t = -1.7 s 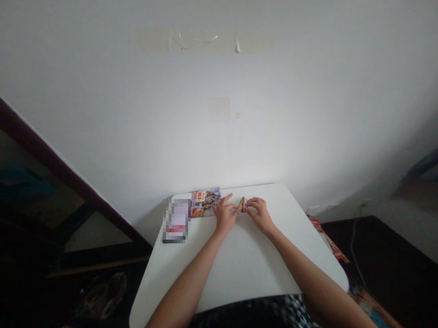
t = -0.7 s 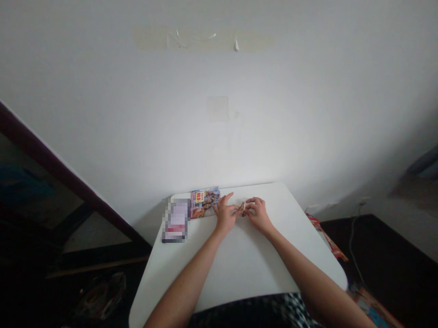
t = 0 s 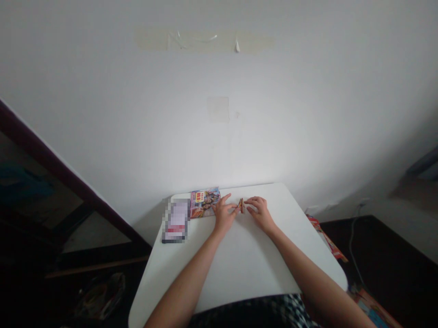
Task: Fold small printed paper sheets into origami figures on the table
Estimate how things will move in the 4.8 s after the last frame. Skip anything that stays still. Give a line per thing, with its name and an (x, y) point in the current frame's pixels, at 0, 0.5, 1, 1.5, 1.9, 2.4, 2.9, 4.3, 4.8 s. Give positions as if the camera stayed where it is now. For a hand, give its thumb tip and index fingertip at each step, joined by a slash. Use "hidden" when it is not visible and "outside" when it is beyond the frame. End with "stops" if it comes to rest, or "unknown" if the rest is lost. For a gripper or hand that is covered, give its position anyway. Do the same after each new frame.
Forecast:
right hand: (247, 206)/(243, 204) (243, 210)/(242, 209) (245, 207)/(247, 207) (244, 207)/(246, 208) (244, 207)/(245, 208) (244, 207)/(245, 208) (244, 208)/(244, 204) (243, 213)/(244, 207) (242, 215)/(244, 209)

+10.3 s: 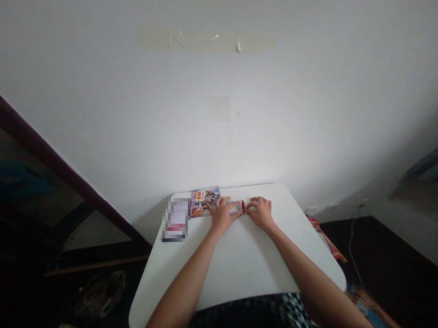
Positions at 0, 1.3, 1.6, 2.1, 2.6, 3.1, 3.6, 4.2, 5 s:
left hand: (240, 213)/(239, 204) (239, 213)/(240, 211) stops

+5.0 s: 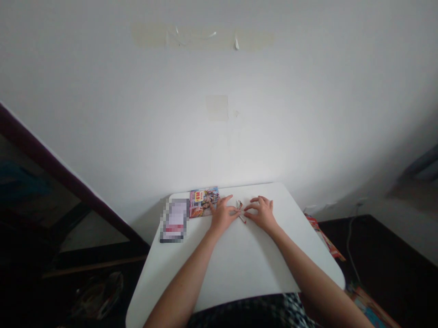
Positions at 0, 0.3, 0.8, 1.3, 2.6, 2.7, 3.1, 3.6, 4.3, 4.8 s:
small folded printed origami paper: (242, 211) (242, 212) (241, 211) (241, 210) (242, 208) (242, 209) (244, 206) (248, 201) (245, 207) (243, 212)
right hand: (246, 213)/(245, 211) (246, 213)/(244, 211) (246, 214)/(243, 212) (245, 213)/(245, 212) (248, 210)/(246, 206) (248, 210)/(246, 205) (250, 208)/(245, 203) (254, 204)/(250, 201) (249, 208)/(245, 209) (244, 212)/(241, 208)

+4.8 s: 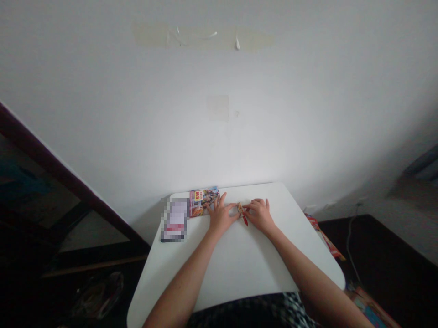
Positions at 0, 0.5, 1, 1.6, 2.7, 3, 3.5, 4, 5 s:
left hand: (239, 215)/(237, 205) (240, 213)/(240, 207) (239, 213)/(239, 208) (239, 214)/(238, 210) (240, 217)/(241, 217) (240, 216)/(242, 217) (240, 217)/(240, 217) stops

